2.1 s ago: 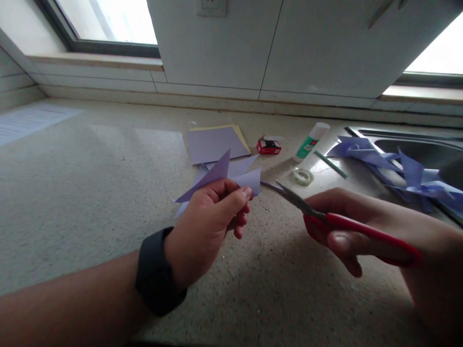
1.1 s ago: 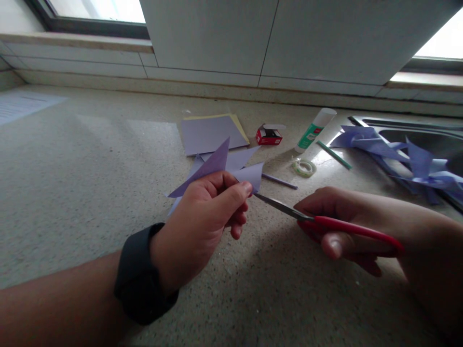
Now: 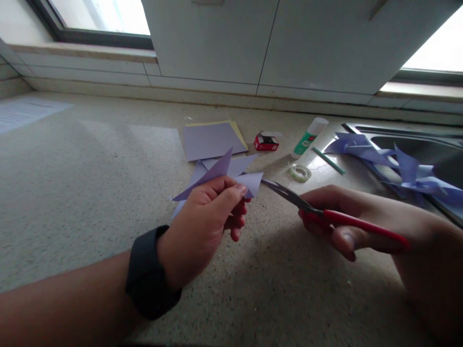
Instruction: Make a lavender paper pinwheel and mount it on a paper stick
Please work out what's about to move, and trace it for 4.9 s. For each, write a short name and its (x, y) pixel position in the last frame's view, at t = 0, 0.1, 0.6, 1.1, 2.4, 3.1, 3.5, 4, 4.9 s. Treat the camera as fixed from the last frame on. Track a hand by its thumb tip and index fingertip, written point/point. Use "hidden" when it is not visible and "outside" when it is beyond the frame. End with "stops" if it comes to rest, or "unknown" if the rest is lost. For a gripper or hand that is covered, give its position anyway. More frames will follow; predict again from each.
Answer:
lavender paper square with diagonal cuts: (223, 173) (226, 173) (240, 175) (251, 175) (275, 159) (243, 168) (242, 178) (244, 185) (220, 173)
red-handled scissors: (324, 216) (314, 194) (317, 172) (327, 169) (362, 153) (339, 169) (340, 165) (342, 166) (309, 197)
left hand: (251, 187)/(247, 202) (256, 190)/(249, 205) (273, 217)/(266, 209) (266, 193)/(279, 196) (209, 166)/(243, 180) (262, 195)/(259, 193) (269, 242)/(276, 229) (275, 210)/(270, 209) (255, 184)/(246, 190)
right hand: (333, 243)/(329, 238) (307, 213)/(310, 223) (278, 187)/(285, 184) (279, 189)/(289, 178) (314, 162)/(334, 163) (284, 179)/(309, 181) (290, 174)/(304, 176) (290, 177)/(309, 178) (268, 218)/(290, 199)

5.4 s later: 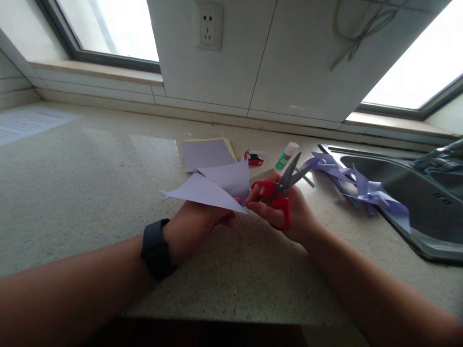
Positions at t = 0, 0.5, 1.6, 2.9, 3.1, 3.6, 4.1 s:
lavender paper square with diagonal cuts: (213, 187) (216, 183) (215, 184) (203, 175) (204, 174) (210, 177) (216, 182)
red-handled scissors: (279, 192) (280, 188) (273, 189) (271, 217) (271, 217) (275, 196) (269, 187)
left hand: (242, 203)/(238, 203) (246, 199)/(237, 200) (244, 197)/(235, 204) (231, 184)/(225, 194) (233, 186)/(226, 194) (236, 191)/(233, 190) (243, 196)/(243, 193)
right hand: (247, 206)/(263, 196) (248, 201)/(266, 194) (244, 200)/(256, 194) (263, 238)/(274, 233) (264, 239)/(275, 232) (259, 212)/(268, 214) (239, 205)/(253, 196)

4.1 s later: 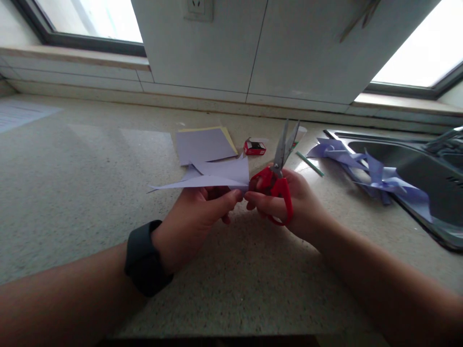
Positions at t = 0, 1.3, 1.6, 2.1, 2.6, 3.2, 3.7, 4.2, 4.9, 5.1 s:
lavender paper square with diagonal cuts: (213, 174) (214, 175) (213, 174) (197, 168) stops
red-handled scissors: (277, 177) (274, 181) (275, 181) (279, 210) (274, 216) stops
left hand: (246, 190)/(246, 186) (245, 191)/(243, 201) (245, 191)/(242, 201) (230, 175)/(227, 189) stops
right hand: (242, 201)/(257, 190) (244, 205)/(257, 191) (243, 204)/(256, 190) (266, 238)/(283, 228) (261, 243)/(283, 231) (259, 241)/(281, 230) (258, 242)/(282, 229) (256, 240)/(282, 229) (254, 235)/(280, 229) (251, 234)/(279, 228)

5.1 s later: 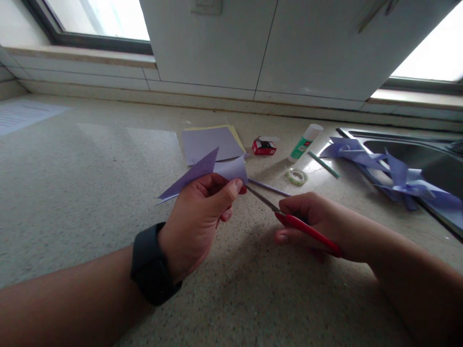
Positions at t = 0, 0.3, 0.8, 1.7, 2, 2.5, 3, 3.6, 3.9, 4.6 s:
red-handled scissors: (287, 219) (287, 219) (287, 219) (276, 218) (275, 218) (275, 217) (276, 218) (276, 217) (276, 217) (281, 214)
left hand: (246, 180)/(242, 191) (244, 179)/(240, 191) (245, 180)/(241, 190) (241, 170)/(235, 188) stops
right hand: (266, 241)/(295, 235) (266, 238)/(294, 234) (264, 241)/(292, 235) (248, 229)/(285, 235) (248, 231)/(285, 236) (248, 227)/(285, 237) (249, 227)/(284, 236) (249, 228)/(285, 237) (249, 228)/(285, 236) (257, 224)/(294, 231)

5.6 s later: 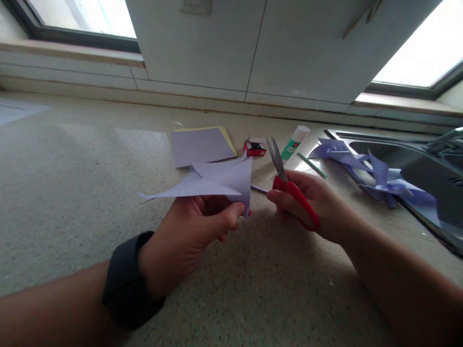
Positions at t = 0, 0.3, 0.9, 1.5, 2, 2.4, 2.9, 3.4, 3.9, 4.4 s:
lavender paper square with diagonal cuts: (213, 182) (215, 182) (214, 184) (218, 187) (219, 188) (223, 185) (227, 187) (231, 190) (231, 186) (236, 186)
red-handled scissors: (287, 184) (286, 182) (287, 189) (289, 191) (291, 195) (300, 198) (310, 195) (320, 205) (336, 206) (336, 206)
left hand: (249, 206)/(245, 207) (253, 215)/(250, 205) (252, 218)/(254, 217) (253, 226)/(255, 223) (253, 228)/(248, 233) (255, 230)/(248, 226) (250, 229)/(253, 227) (251, 235)/(250, 232) (251, 225)/(245, 228) (254, 222)/(255, 230)
right hand: (261, 194)/(277, 201) (261, 192)/(279, 199) (276, 196)/(291, 195) (284, 194)/(289, 191) (286, 199)/(290, 193) (303, 209)/(299, 197) (317, 202)/(313, 196) (312, 200)/(315, 210) (252, 209)/(262, 225) (253, 210)/(266, 219)

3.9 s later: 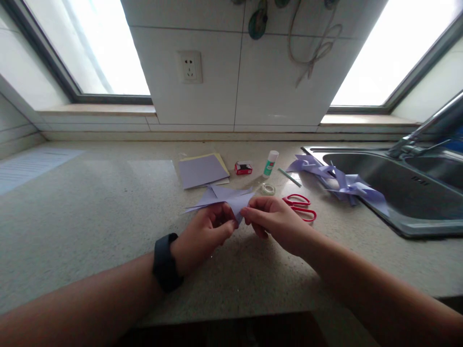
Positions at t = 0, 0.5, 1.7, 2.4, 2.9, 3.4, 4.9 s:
lavender paper square with diagonal cuts: (224, 199) (226, 198) (233, 197) (233, 205) (237, 210) (234, 209) (218, 225)
left hand: (239, 223)/(235, 226) (239, 220)/(241, 227) (215, 198)/(217, 192) (210, 203)/(217, 193) (212, 205)/(218, 196) (213, 204)/(219, 197) (219, 241)/(222, 240)
right hand: (237, 212)/(246, 223) (237, 211)/(248, 218) (246, 247)/(244, 235) (264, 188)/(266, 192) (265, 205)/(269, 193) (267, 205)/(273, 192) (249, 224)/(248, 220)

